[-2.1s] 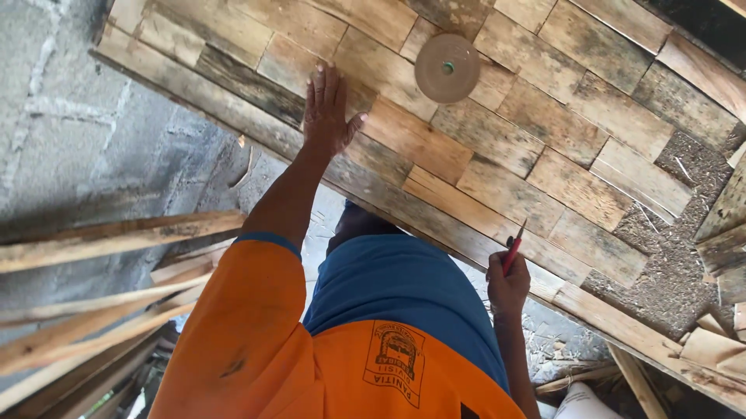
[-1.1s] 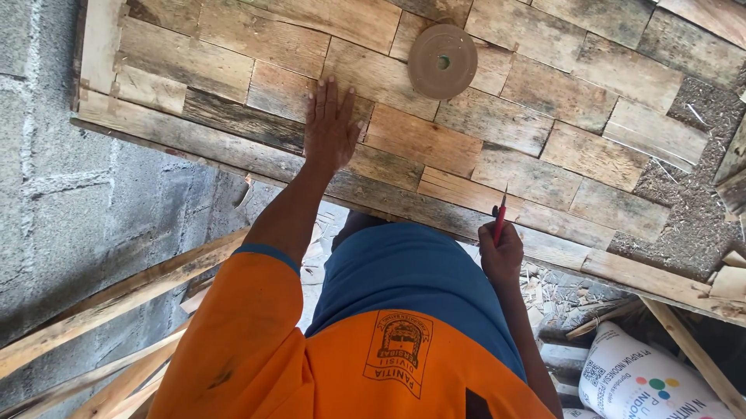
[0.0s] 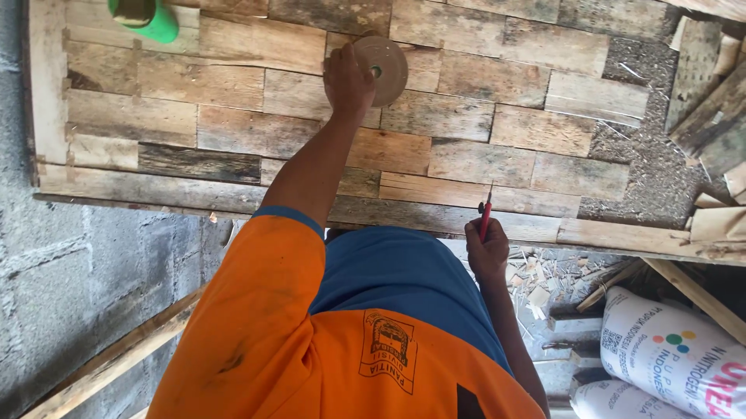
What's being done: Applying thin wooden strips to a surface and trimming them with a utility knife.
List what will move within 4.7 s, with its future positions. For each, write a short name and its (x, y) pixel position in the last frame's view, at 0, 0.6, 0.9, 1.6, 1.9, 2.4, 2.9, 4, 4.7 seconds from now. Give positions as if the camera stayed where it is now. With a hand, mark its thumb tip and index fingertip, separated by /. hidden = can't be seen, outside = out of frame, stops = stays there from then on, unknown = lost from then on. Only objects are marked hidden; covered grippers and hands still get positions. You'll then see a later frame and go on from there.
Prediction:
brown tape roll: (377, 71) (383, 62) (417, 94) (426, 170) (429, 170) (464, 145) (484, 117) (411, 106) (423, 84)
red utility knife: (485, 216) (492, 215) (500, 190) (484, 151) (488, 150) (523, 149) (525, 139) (473, 144) (474, 197)
left hand: (373, 72)/(351, 45) (376, 65)/(351, 41) (413, 99)/(380, 73) (395, 150)/(394, 152) (380, 148)/(379, 156) (345, 158)/(347, 151) (331, 166)/(331, 157) (387, 107)/(386, 99) (437, 39)/(428, 47)
right hand: (468, 225)/(471, 227) (474, 223)/(477, 226) (474, 196)/(482, 199) (451, 171)/(465, 167) (456, 170)/(472, 168) (486, 155)/(498, 160) (495, 137)/(500, 134) (445, 155)/(450, 153) (454, 209)/(452, 207)

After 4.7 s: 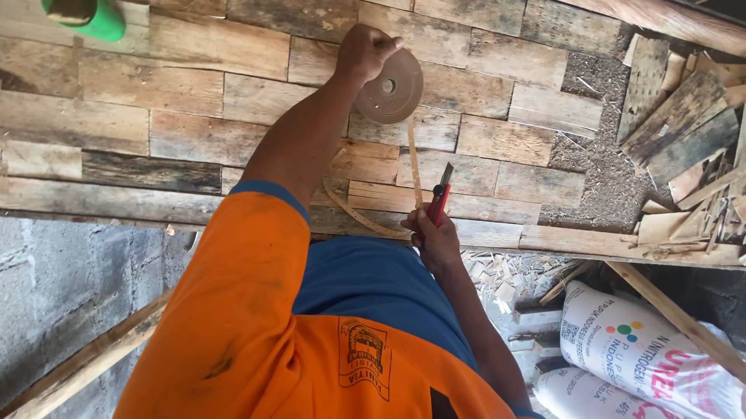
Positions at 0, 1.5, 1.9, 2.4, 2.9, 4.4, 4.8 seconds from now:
red utility knife: (439, 199) (410, 187) (435, 160) (415, 134) (410, 129) (448, 181) (404, 193)
thin tan tape strip: (379, 228) (380, 225) (372, 214) (350, 200) (350, 201) hidden (217, 156)
left hand: (402, 41)/(393, 48) (412, 120)/(397, 111) (397, 112)/(401, 104) (392, 120)/(402, 103) (394, 119)/(405, 104) unknown
right hand: (421, 211)/(419, 209) (391, 202)/(391, 199) (426, 175)/(425, 160) (422, 152)/(426, 141) (416, 147)/(420, 140) (442, 196)/(439, 185) (404, 205)/(399, 191)

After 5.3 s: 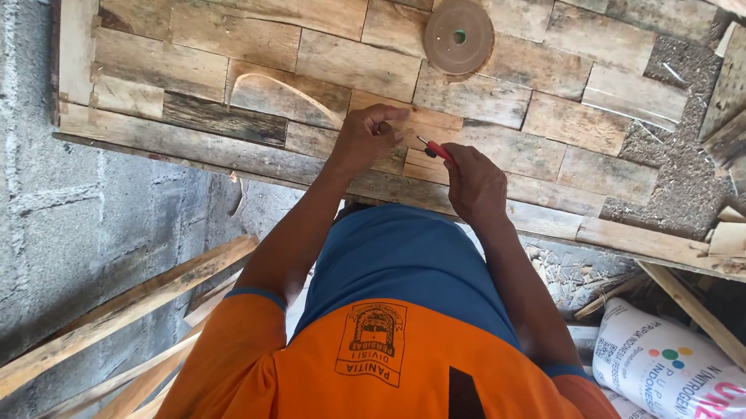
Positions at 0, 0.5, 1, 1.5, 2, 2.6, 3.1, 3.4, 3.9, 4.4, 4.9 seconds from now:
red utility knife: (436, 149) (431, 147) (428, 144) (423, 141) (431, 144) (446, 146) (426, 150) (426, 150) (423, 148) (417, 145) (431, 152)
thin tan tape strip: (305, 97) (308, 97) (308, 96) (309, 99) (319, 108) (308, 101) (308, 104) (312, 105) (314, 104) (313, 104) (320, 108)
left hand: (400, 135)/(408, 116) (399, 137)/(404, 119) (401, 140)/(407, 120) (399, 137)/(406, 117) (395, 131)/(404, 108) (387, 124)/(385, 117) (391, 136)/(391, 126) (393, 143)/(401, 125) (395, 142)/(405, 127) (402, 144)/(410, 123) (383, 125)/(391, 106)
right hand: (448, 159)/(445, 146) (442, 158)/(440, 144) (440, 154)/(437, 141) (435, 153)/(434, 144) (446, 160)/(447, 157) (455, 162)/(456, 156) (439, 162)/(436, 147) (437, 161)/(435, 146) (436, 161)/(434, 146) (433, 159)/(432, 149) (443, 167)/(445, 163)

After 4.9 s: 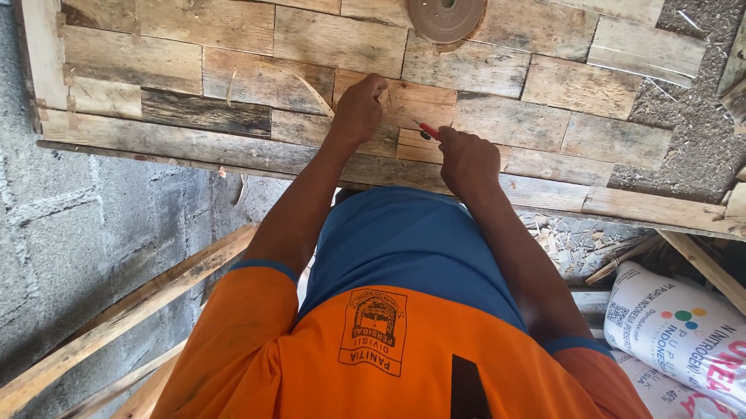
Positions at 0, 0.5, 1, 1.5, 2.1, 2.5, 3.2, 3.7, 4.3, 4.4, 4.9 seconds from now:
thin tan tape strip: (310, 90) (297, 78) (301, 78) (306, 82) (308, 83) (307, 85) (309, 78) (313, 80) stops
left hand: (378, 104)/(385, 83) (379, 111)/(373, 103) (382, 115)/(383, 106) (390, 123)/(398, 104) (393, 122)/(401, 99) (389, 116)/(401, 85) (382, 100)/(382, 88) (388, 111)/(392, 99) (390, 119)/(399, 98) stops
right hand: (442, 147)/(444, 143) (443, 148)/(444, 141) (431, 145)/(430, 127) (429, 142)/(428, 124) (428, 142)/(427, 125) (434, 142)/(437, 135) (447, 143)/(448, 125) (435, 139)/(435, 120) stops

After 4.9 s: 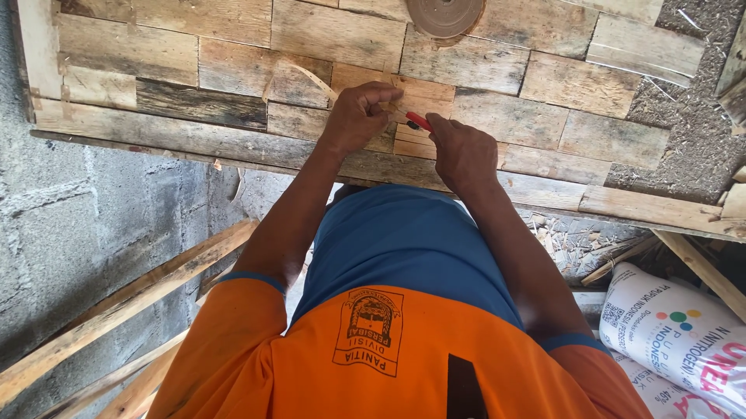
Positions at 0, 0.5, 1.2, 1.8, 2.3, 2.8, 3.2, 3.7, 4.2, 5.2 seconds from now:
red utility knife: (417, 120) (427, 122) (420, 125) (418, 123) (417, 123) (420, 118) (427, 123) (432, 124) (450, 135) (435, 129)
thin tan tape strip: (315, 79) (327, 85) (328, 61) (330, 64) (336, 73) (336, 69) (359, 51) (383, 78) (222, 93) (402, 108)
left hand: (390, 117)/(400, 95) (387, 107)/(391, 70) (385, 110)/(389, 89) (390, 113)/(396, 91) (392, 114)/(398, 91) (388, 113)/(399, 82) (382, 100)/(389, 72) (382, 88)/(379, 77) (185, 45)/(173, 26) (401, 113)/(406, 100)
right hand: (430, 135)/(429, 118) (441, 138)/(445, 135) (432, 137)/(431, 119) (430, 136)/(429, 115) (429, 136)/(428, 117) (433, 135)/(435, 128) (439, 140)/(443, 135) (441, 143)/(442, 129) (456, 155)/(459, 137) (447, 143)/(446, 126)

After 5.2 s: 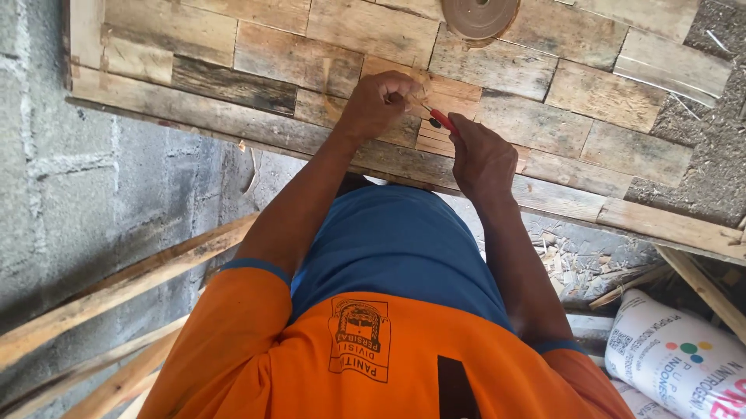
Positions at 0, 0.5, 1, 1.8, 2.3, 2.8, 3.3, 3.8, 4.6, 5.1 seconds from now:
red utility knife: (441, 119) (434, 114) (432, 111) (432, 115) (446, 120) (451, 117) (433, 114) (431, 113) (427, 112) (435, 119)
thin tan tape strip: (410, 99) (325, 105) (327, 104) (412, 101) (411, 90) (327, 99) (335, 83) (334, 83) (407, 96) (410, 84)
left hand: (409, 105)/(415, 92) (411, 104)/(421, 84) (409, 104)/(420, 82) (416, 101)/(428, 76) (409, 92)/(417, 74) (408, 90)/(409, 82) (405, 98)/(414, 78) (406, 104)/(418, 79) (404, 103)/(422, 78) (404, 90)/(415, 61)
right hand: (451, 134)/(451, 116) (445, 129)/(444, 114) (443, 125)/(443, 110) (445, 133)/(446, 127) (456, 137)/(459, 138) (458, 137)/(460, 121) (446, 129)/(446, 109) (443, 129)/(444, 110) (438, 127)/(440, 120) (447, 135)/(449, 135)

